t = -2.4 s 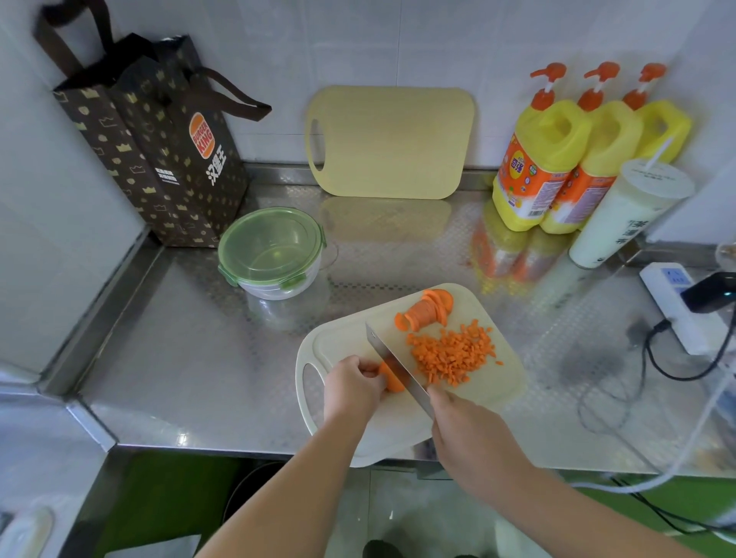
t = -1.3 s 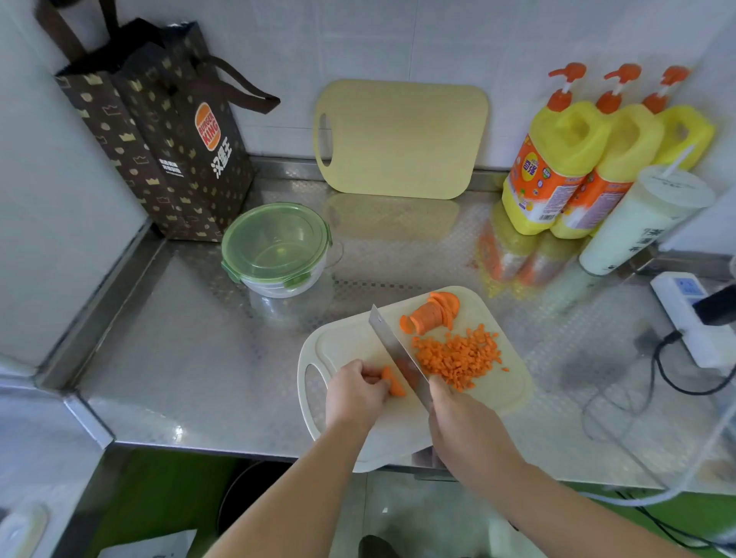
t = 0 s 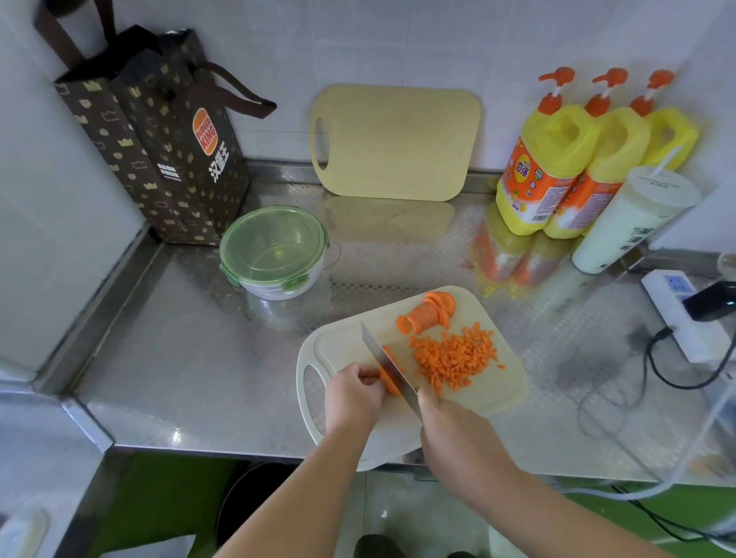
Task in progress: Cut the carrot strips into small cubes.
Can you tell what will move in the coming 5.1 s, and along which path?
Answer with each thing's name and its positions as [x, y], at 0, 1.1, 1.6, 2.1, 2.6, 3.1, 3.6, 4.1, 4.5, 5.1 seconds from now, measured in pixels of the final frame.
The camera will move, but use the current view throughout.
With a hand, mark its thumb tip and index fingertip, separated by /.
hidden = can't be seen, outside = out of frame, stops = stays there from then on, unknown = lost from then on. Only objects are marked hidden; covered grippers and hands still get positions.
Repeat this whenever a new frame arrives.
kitchen knife with black handle: [398, 379] [403, 366] [396, 382] [395, 380] [400, 363] [391, 385] [399, 394] [444, 343] [445, 341] [418, 381]
bunch of carrot strips: [388, 380] [386, 370] [386, 368] [387, 368] [384, 371] [389, 363] [389, 370] [391, 365] [396, 372] [381, 391]
left hand: [380, 379]/[383, 372] [377, 379]/[377, 370] [379, 375]/[373, 370] [377, 374]/[373, 370] [373, 377]/[376, 371] [336, 329]/[365, 332] [369, 358]/[388, 366] [337, 318]/[364, 297] [387, 367]/[396, 348] [388, 392]/[372, 366]
right hand: [421, 424]/[417, 389] [433, 407]/[422, 384] [423, 426]/[414, 389] [417, 425]/[411, 399] [425, 398]/[420, 386] [467, 448]/[430, 414] [470, 473]/[438, 430] [465, 355]/[452, 344] [466, 359]/[451, 350] [441, 404]/[438, 408]

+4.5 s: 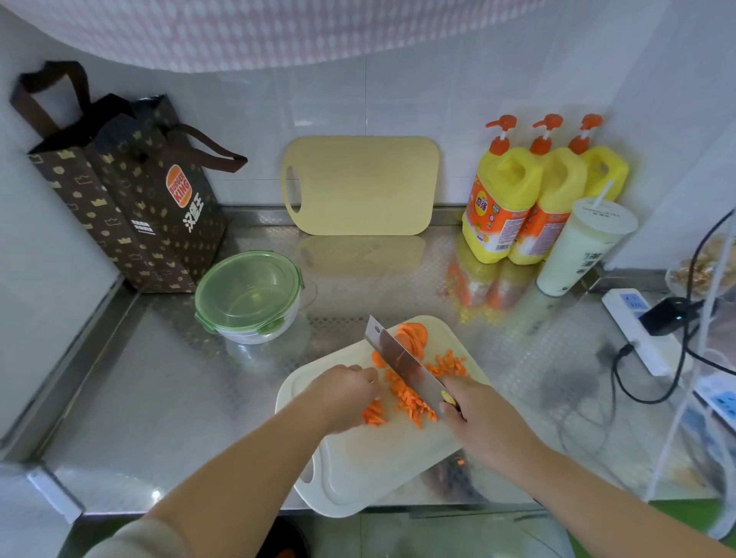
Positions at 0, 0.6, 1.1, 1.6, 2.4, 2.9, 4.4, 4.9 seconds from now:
kitchen knife with black handle: [419, 376] [396, 418] [391, 426] [397, 411] [405, 406] [397, 422] [390, 421] [401, 409]
bunch of carrot strips: [374, 411] [359, 431] [361, 430] [372, 415] [377, 418] stops
left hand: [367, 405]/[376, 384] [368, 431]/[352, 405] [366, 435]/[353, 417] [378, 418]/[365, 400] [381, 416]/[370, 402] [381, 435]/[377, 428] [376, 434]/[376, 429] [378, 430]/[379, 427]
right hand: [439, 393]/[425, 384] [420, 439]/[417, 445] [414, 447]/[402, 438] [420, 436]/[416, 440] [430, 438]/[417, 425] [426, 451]/[413, 434] [425, 470]/[412, 449] [423, 437]/[419, 433]

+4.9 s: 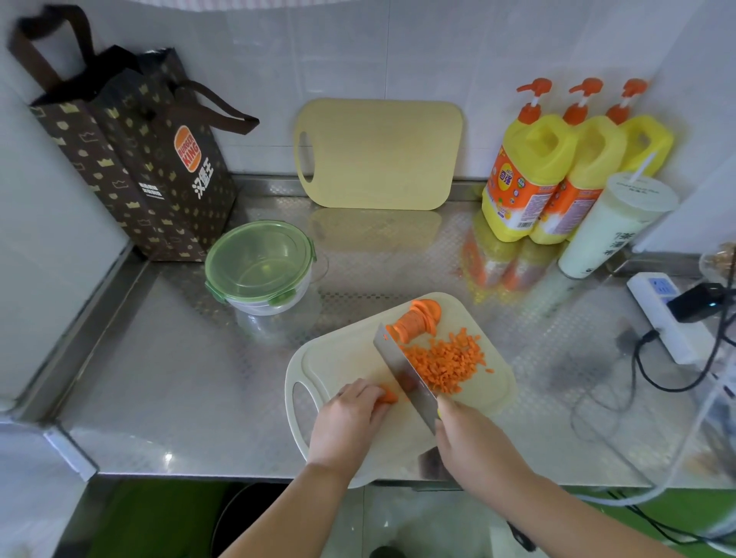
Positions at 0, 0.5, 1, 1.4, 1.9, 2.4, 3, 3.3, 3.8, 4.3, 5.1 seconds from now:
kitchen knife with black handle: [414, 385] [403, 401] [400, 397] [400, 399] [392, 402] [395, 396] [390, 399] [391, 395] [386, 405] [405, 388] [423, 377]
bunch of carrot strips: [386, 396] [381, 399] [382, 396] [377, 397] [378, 399] [377, 397] [376, 398] [374, 395] [372, 394] [379, 376] hidden
left hand: [389, 405]/[390, 403] [381, 412]/[379, 404] [381, 408]/[384, 407] [375, 408]/[374, 395] [376, 418]/[373, 413] [377, 406]/[373, 394] [377, 403]/[375, 400] [373, 406]/[370, 396] [372, 403]/[370, 399] [385, 420]/[378, 414] [337, 379]/[349, 370]
right hand: [436, 414]/[432, 410] [432, 440]/[424, 424] [430, 431]/[423, 429] [427, 431]/[418, 424] [430, 445]/[415, 424] [425, 423]/[416, 414] [428, 434]/[413, 416] [421, 421]/[414, 421] [422, 442]/[410, 421] [424, 410]/[423, 406] [454, 395]/[453, 396]

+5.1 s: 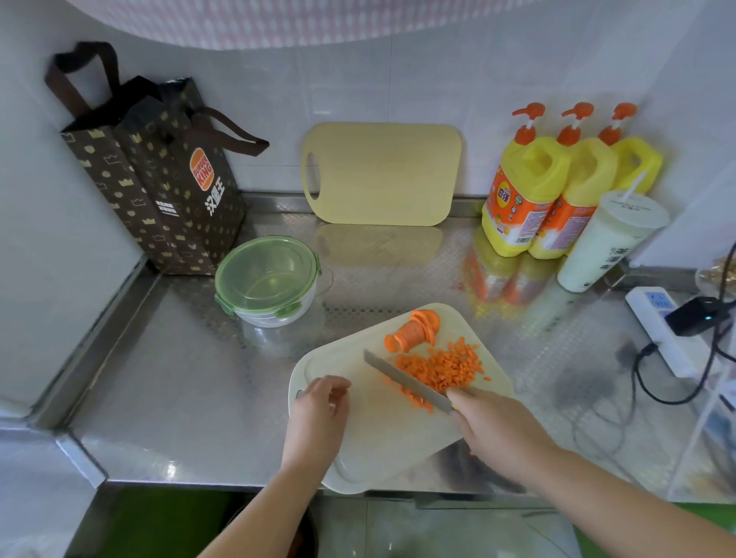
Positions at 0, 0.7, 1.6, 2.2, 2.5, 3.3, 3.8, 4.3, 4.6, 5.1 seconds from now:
kitchen knife with black handle: [422, 389] [455, 390] [470, 320] [473, 319] [473, 320] [453, 329] [390, 389] [384, 399] [388, 403] [392, 405]
small stack of carrot slices: [394, 343] [394, 343] [397, 346] [402, 343] [400, 344] [368, 342] [358, 405] [365, 400] [372, 401] [375, 402]
left hand: [339, 391]/[351, 382] [392, 373]/[418, 357] [377, 336]/[398, 327] [395, 332]/[398, 328] [392, 333]/[401, 330] [379, 335]/[369, 347] [360, 392]/[349, 394] [369, 402]/[369, 403] [377, 405]/[375, 403] [371, 402]/[379, 401]
right hand: [452, 407]/[452, 408] [542, 423]/[498, 399] [502, 334]/[479, 323] [500, 332]/[478, 323] [503, 334]/[479, 324] [481, 343]/[462, 341] [418, 408]/[424, 416] [400, 427]/[387, 411] [410, 429]/[394, 417] [411, 428]/[394, 407]

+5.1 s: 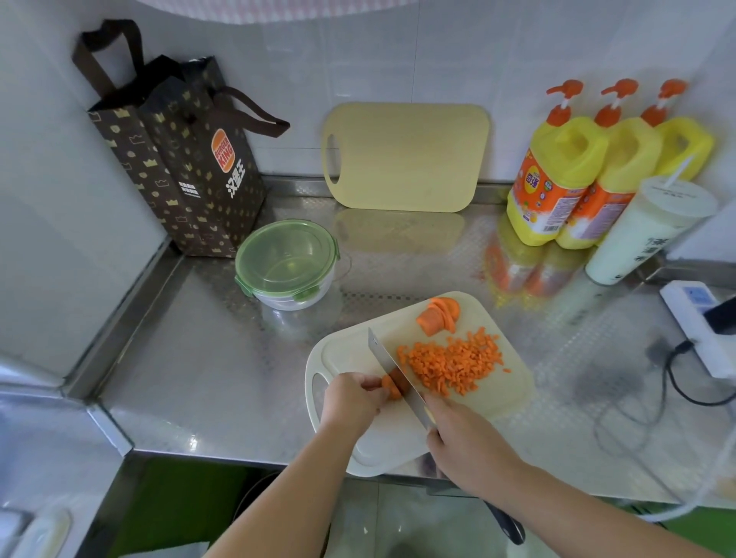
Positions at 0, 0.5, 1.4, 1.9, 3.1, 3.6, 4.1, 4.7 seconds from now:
kitchen knife with black handle: [408, 391] [401, 388] [412, 380] [405, 392] [405, 388] [398, 394] [392, 390] [395, 383]
left hand: [387, 388]/[395, 387] [389, 390]/[385, 386] [392, 388]/[386, 390] [389, 387]/[388, 396] [387, 388]/[384, 393] [384, 386]/[385, 393] [386, 386]/[386, 394] [347, 364]/[357, 367]
right hand: [428, 416]/[411, 394] [426, 423]/[407, 392] [433, 404]/[421, 390] [438, 435]/[419, 417] [438, 431]/[424, 402] [435, 442]/[417, 408] [433, 436]/[415, 415] [438, 436]/[415, 395]

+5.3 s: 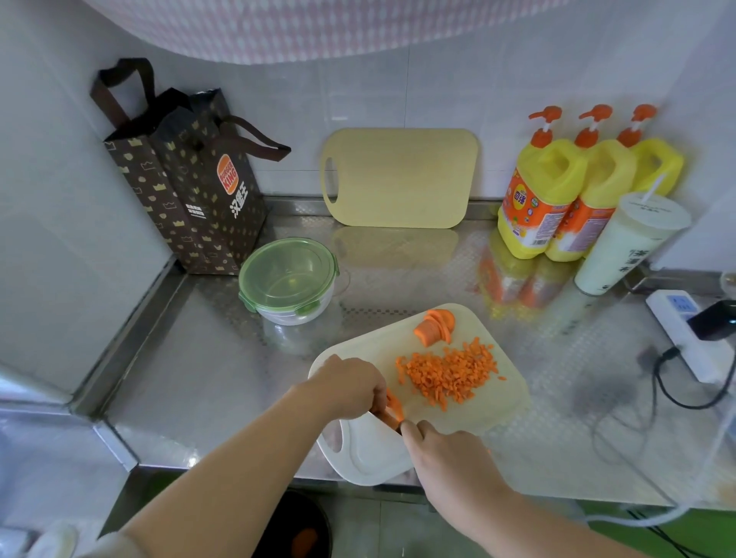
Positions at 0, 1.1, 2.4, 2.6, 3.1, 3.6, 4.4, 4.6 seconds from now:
kitchen knife with black handle: [392, 423] [455, 375] [431, 389] [414, 401] [410, 411] [409, 403] stops
small stack of carrot slices: [392, 408] [403, 412] [385, 401] [383, 405] [380, 407] [381, 400] [381, 397] [382, 394]
left hand: [365, 385]/[384, 403] [373, 416]/[387, 405] [383, 400]/[381, 387] [386, 411]/[378, 394] [383, 407]/[380, 395] [381, 397]/[376, 395] [386, 394]/[379, 392] [388, 389]/[383, 389]
right hand: [452, 500]/[427, 466] [474, 399]/[471, 397] [451, 411]/[452, 413] [435, 424]/[435, 426] [433, 432]/[427, 435] [431, 428]/[424, 426] [426, 435]/[419, 425] [427, 431]/[417, 422]

